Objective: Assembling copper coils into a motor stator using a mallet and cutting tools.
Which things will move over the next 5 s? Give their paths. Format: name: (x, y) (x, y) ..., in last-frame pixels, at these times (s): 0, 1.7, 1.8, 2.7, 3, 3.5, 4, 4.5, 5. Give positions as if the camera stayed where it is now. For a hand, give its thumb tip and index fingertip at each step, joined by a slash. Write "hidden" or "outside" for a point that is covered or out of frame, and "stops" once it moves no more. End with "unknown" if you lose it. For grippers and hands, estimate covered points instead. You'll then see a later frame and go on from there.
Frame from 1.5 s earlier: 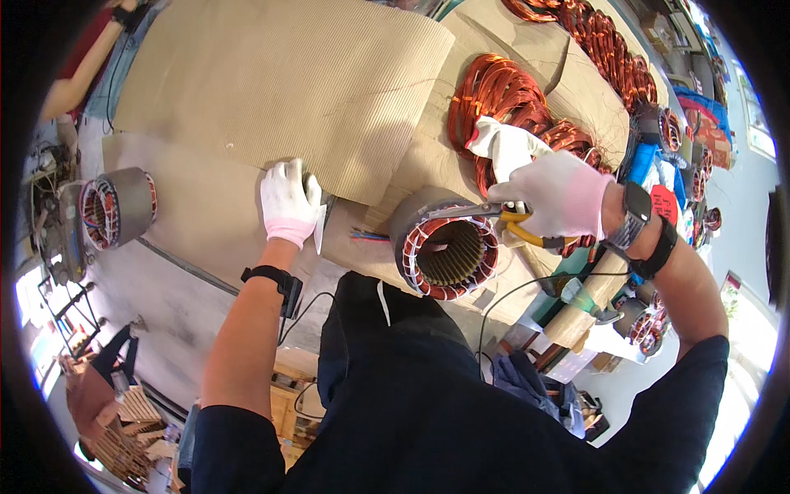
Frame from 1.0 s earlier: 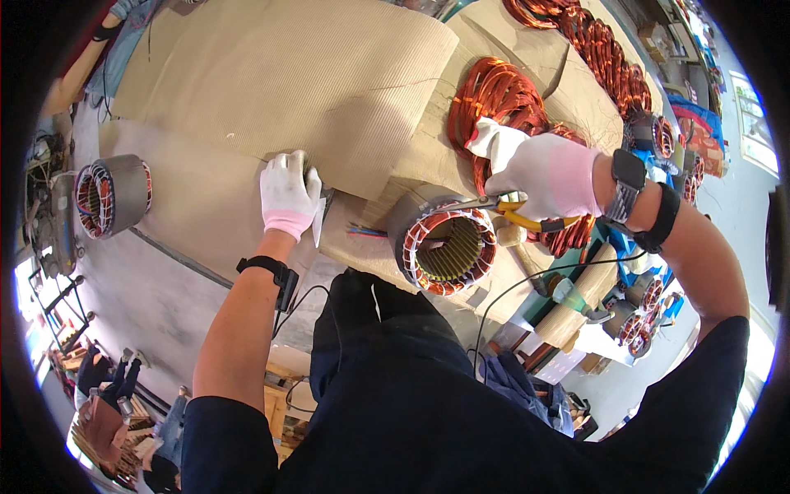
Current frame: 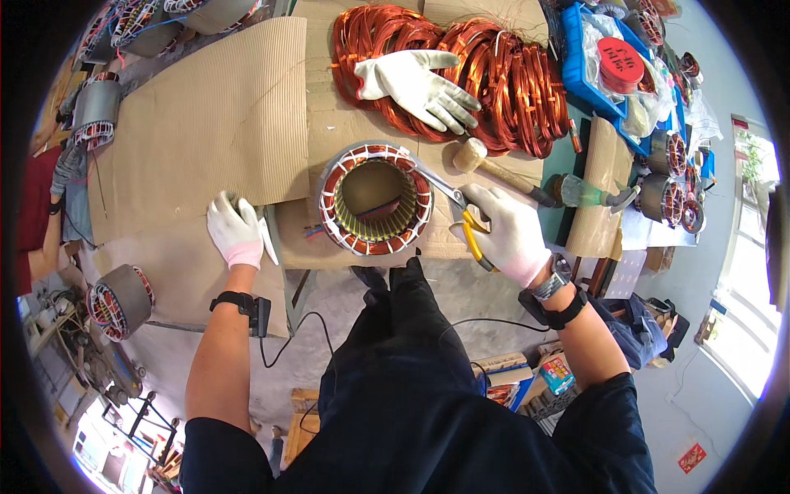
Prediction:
scissors with yellow and green handles: (462, 209) (460, 242) (459, 241) (431, 303) (453, 276) (448, 271) (450, 265) (450, 251) (446, 250)
right hand: (462, 232)/(468, 199) (447, 263)/(458, 259) (448, 260)/(458, 258) (430, 334)/(419, 298) (459, 305)/(449, 264) (458, 298)/(469, 258) (458, 291)/(453, 247) (460, 281)/(447, 240) (456, 279)/(441, 239)

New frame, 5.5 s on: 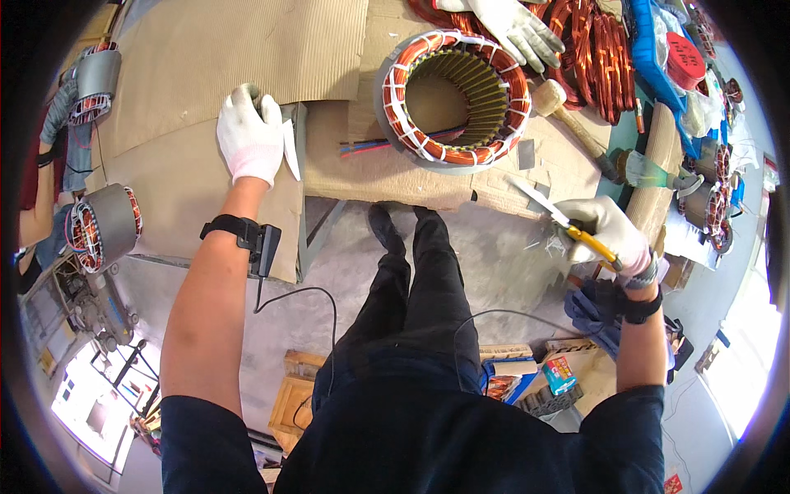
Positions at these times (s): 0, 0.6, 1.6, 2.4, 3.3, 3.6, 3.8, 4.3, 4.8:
scissors with yellow and green handles: (565, 224) (543, 149) stops
left hand: (265, 96)/(251, 91) (179, 91)/(157, 37) unknown

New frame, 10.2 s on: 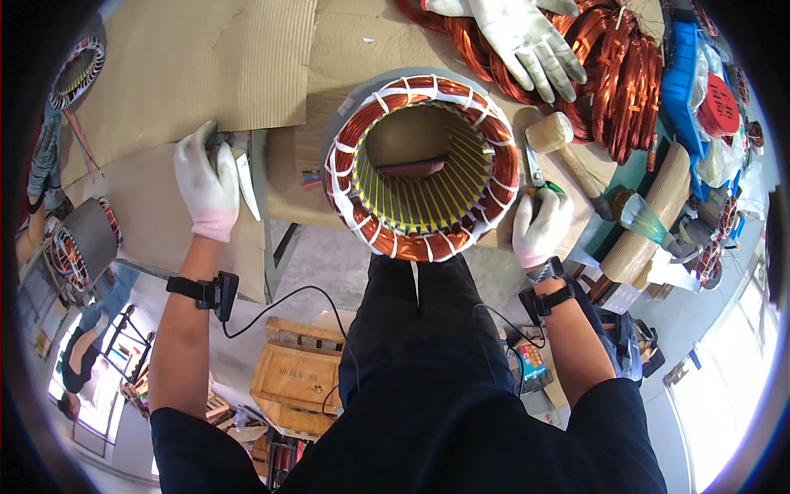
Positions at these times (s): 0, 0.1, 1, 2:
left hand: (220, 146)/(209, 124) (218, 149)/(209, 126) (212, 154)/(204, 131) (233, 161)/(208, 139)
right hand: (527, 197)/(538, 191) (528, 199)/(539, 192) (524, 204)/(536, 194) (506, 216)/(519, 205)

